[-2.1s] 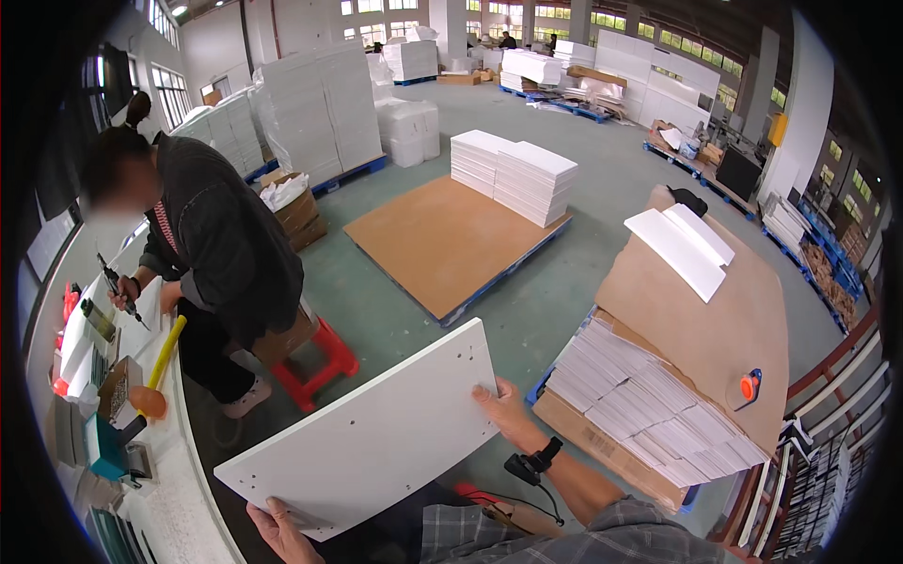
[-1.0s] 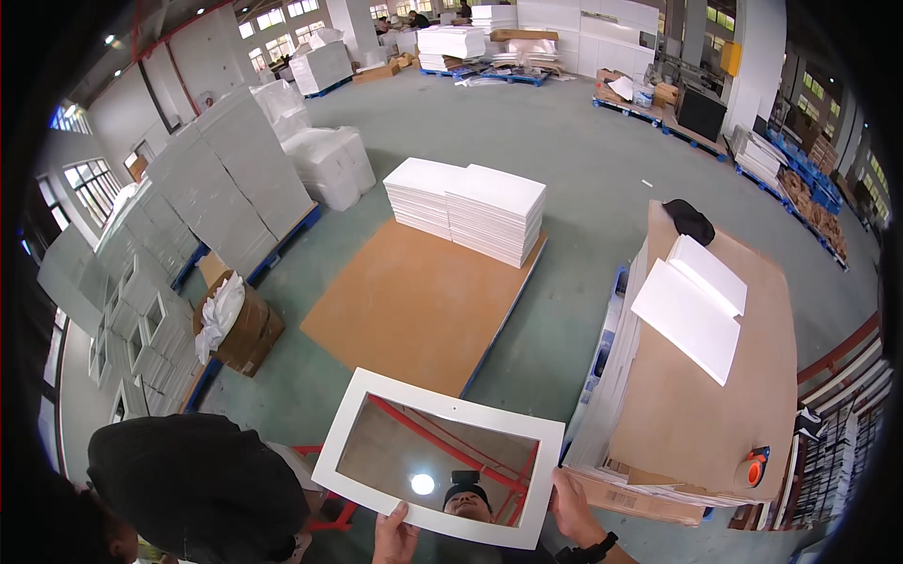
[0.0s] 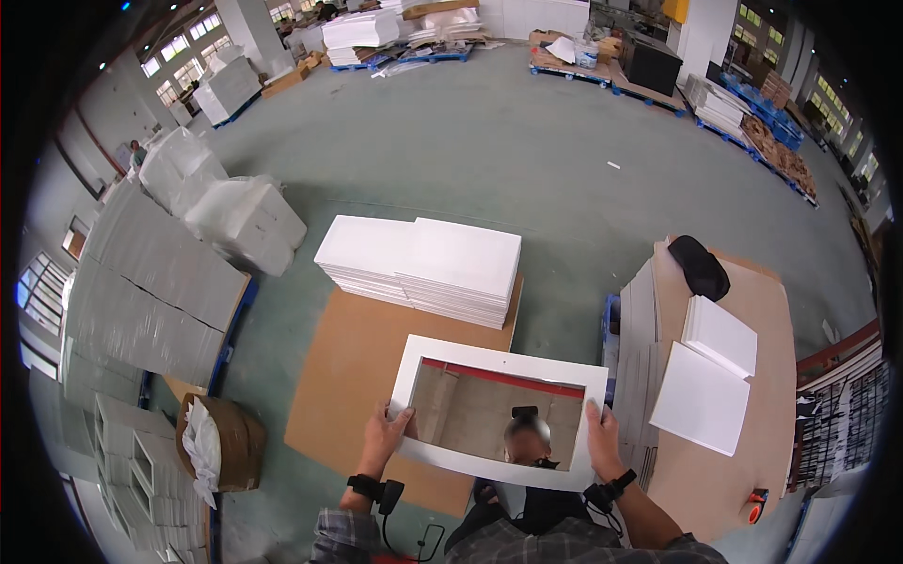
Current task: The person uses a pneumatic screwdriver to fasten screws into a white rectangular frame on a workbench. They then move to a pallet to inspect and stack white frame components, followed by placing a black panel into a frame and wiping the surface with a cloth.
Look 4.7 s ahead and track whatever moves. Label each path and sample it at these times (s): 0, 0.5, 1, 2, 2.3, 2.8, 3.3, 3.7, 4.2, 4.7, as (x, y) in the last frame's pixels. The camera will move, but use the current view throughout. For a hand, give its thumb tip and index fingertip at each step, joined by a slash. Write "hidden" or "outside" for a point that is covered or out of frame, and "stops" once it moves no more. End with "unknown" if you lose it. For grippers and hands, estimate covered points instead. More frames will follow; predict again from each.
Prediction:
white-framed mirror door: (497, 413) (475, 296) (455, 270) (459, 266) (459, 266) (459, 266) (442, 256) (423, 240) (458, 260) (458, 267)
left hand: (408, 410)/(395, 402) (404, 298)/(389, 295) (398, 265)/(390, 259) (407, 257)/(395, 250) (399, 266)/(404, 281) (412, 289)/(425, 298) (409, 270)/(415, 285) (396, 257)/(387, 273) (409, 242)/(412, 251) (406, 247)/(405, 255)
right hand: (591, 404)/(585, 410) (541, 281)/(552, 287) (511, 267)/(526, 264) (512, 261)/(528, 259) (510, 204)/(519, 205) (429, 210)/(441, 220) (433, 220)/(441, 231) (453, 210)/(466, 215) (534, 257)/(535, 278) (523, 262)/(521, 279)

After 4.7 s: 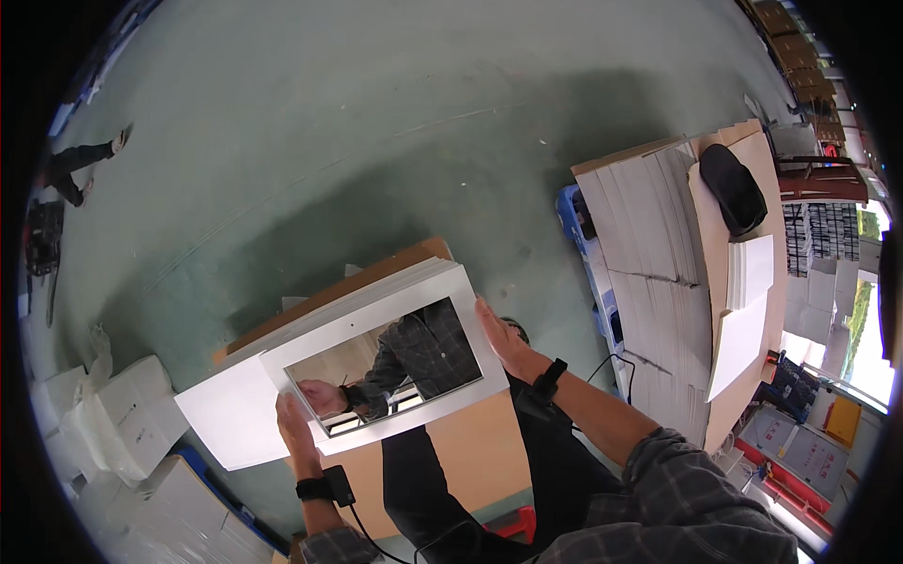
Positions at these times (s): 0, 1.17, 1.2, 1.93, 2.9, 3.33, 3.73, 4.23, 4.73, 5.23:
white-framed mirror door: (378, 360) (329, 362) stops
small white sheet: (758, 268) (761, 266) (759, 266) (769, 264) (736, 255) (576, 338) (439, 368) (370, 368) (412, 374) (412, 374)
left hand: (289, 394)/(292, 389) (737, 263)/(739, 236) (735, 262)/(738, 237) (750, 258)/(758, 243) (721, 341)/(712, 332) (606, 409)/(591, 400) (438, 390)/(412, 368) (390, 389)/(359, 369) (445, 381)/(423, 357) (720, 337)/(721, 313)
right hand: (484, 305)/(476, 301) (723, 306)/(731, 301) (723, 305)/(730, 300) (732, 306)/(735, 302) (747, 344)/(741, 335) (629, 340)/(618, 341) (500, 345)/(502, 343) (483, 366)/(486, 339) (630, 384)/(624, 372) (721, 396)/(715, 396)

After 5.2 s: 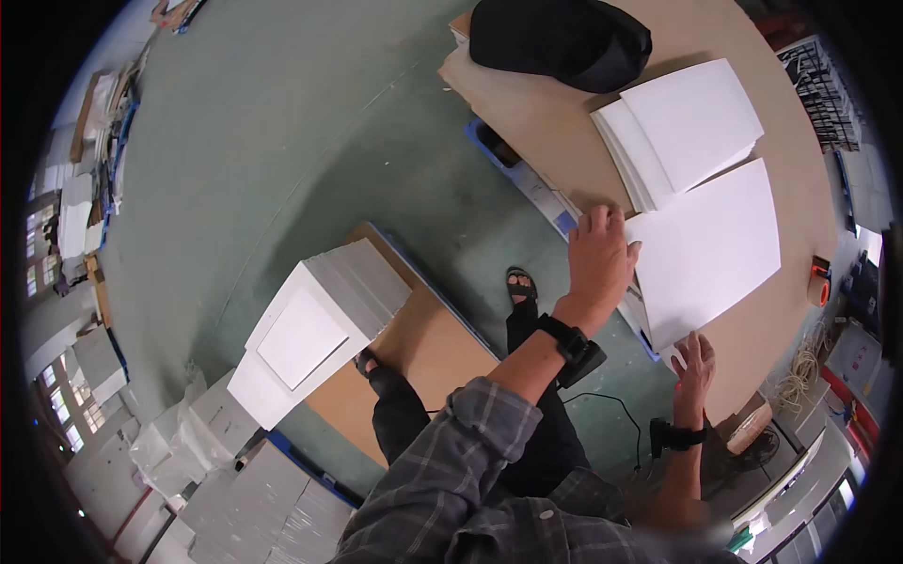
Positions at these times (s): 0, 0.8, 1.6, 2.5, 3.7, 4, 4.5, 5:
large white sheet: (705, 254) (714, 244) (721, 242) (577, 254) (332, 339) (320, 336) (322, 332) (326, 331)
left hand: (633, 248)/(617, 212) (657, 255)/(648, 215) (658, 263)/(652, 232) (388, 297)/(387, 275) (288, 379)/(278, 376) (281, 372)/(272, 370) stops
right hand: (694, 334)/(697, 332) (708, 338)/(705, 328) (694, 340)/(692, 330) (721, 297)/(729, 273) (369, 307)/(364, 280) (356, 309)/(353, 284) (352, 303)/(351, 279) (358, 301)/(353, 276)

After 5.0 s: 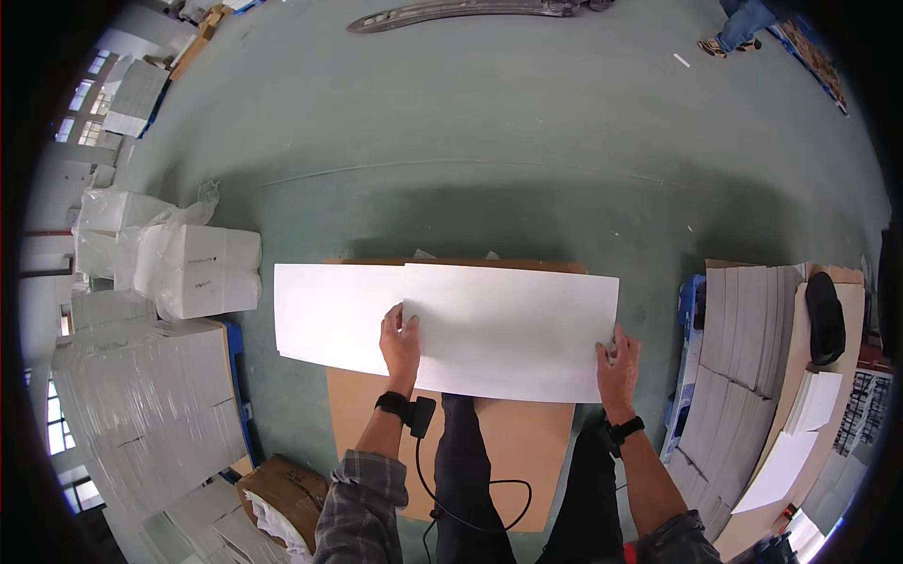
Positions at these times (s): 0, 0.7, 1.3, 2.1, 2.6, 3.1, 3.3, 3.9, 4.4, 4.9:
left hand: (413, 319)/(400, 306) (367, 369)/(362, 362) (475, 436)/(484, 429) (459, 370)/(481, 369) (460, 387)/(478, 390) (461, 521)/(467, 513) (500, 552)/(504, 553) outside outside outside
right hand: (599, 349)/(615, 325) (633, 339)/(644, 318) (591, 289)/(591, 272) (454, 268)/(477, 252) (480, 265)/(493, 243) (629, 381)/(627, 373) (642, 410)/(640, 403) (593, 469)/(600, 470) outside outside

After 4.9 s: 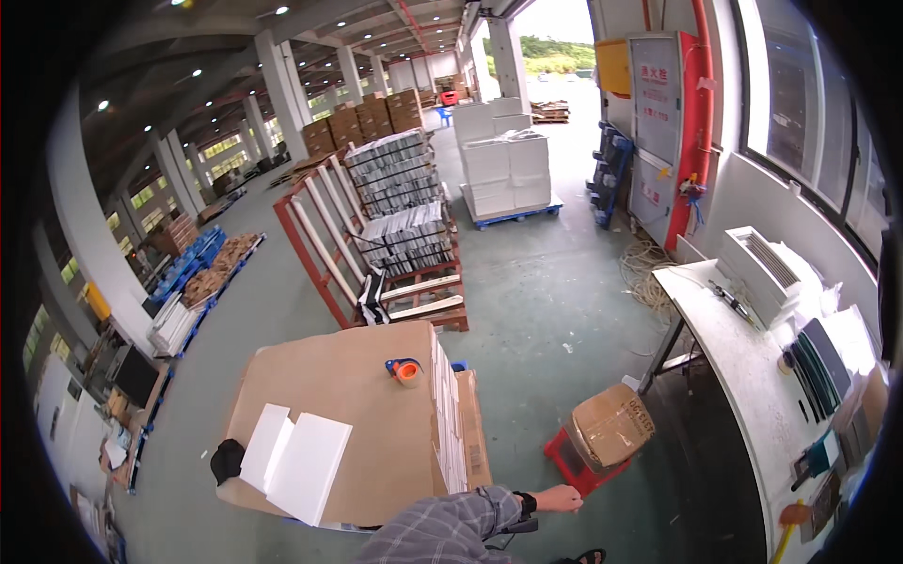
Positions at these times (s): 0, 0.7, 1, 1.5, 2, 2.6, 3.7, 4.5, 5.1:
empty white rectangular frame: (769, 264) (769, 264) (769, 264) (770, 266) (792, 272) (755, 372) stops
left hand: (581, 504)/(572, 511) (670, 435)/(671, 433) (734, 322)/(733, 315) (755, 283)/(761, 275) (782, 286)/(791, 278) (739, 405)/(751, 399) (810, 364)/(809, 348) (807, 352)/(808, 339) (801, 343)/(802, 336)
right hand: outside (771, 425)/(768, 428) (771, 424)/(763, 434) (767, 436)/(760, 443) (770, 431)/(761, 439) (784, 455)/(773, 456) (838, 408)/(841, 423) stops

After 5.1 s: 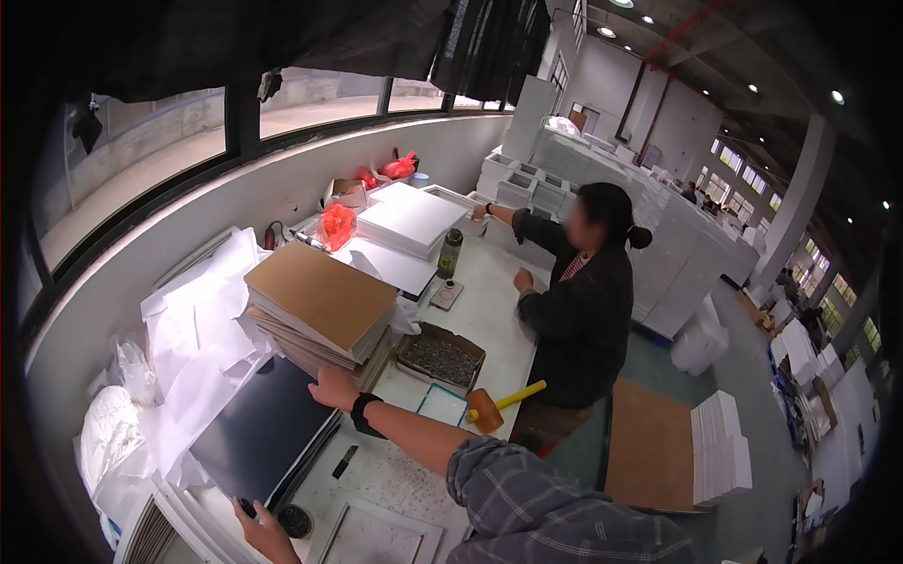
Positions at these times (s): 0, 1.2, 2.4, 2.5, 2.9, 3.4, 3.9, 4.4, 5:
black-backed mirror panel: (265, 430) (264, 441) (235, 436) (234, 438) (240, 428) (318, 490) outside stops
thin white separator paper: hidden (302, 477) (284, 481) (284, 482) (188, 476) stops
left hand: (254, 504)/(235, 496) (238, 516)/(240, 509) (186, 489)/(197, 485) (184, 491)/(195, 486) (174, 493)/(179, 487) (148, 510)/(138, 499) outside outside outside
right hand: (309, 386)/(325, 381) (315, 380)/(328, 378) (298, 382)/(304, 383) (295, 384)/(302, 384) (301, 372)/(296, 373) (385, 426)/(379, 425) (378, 509)/(374, 510) (376, 517)/(375, 518) (377, 518)/(378, 519)

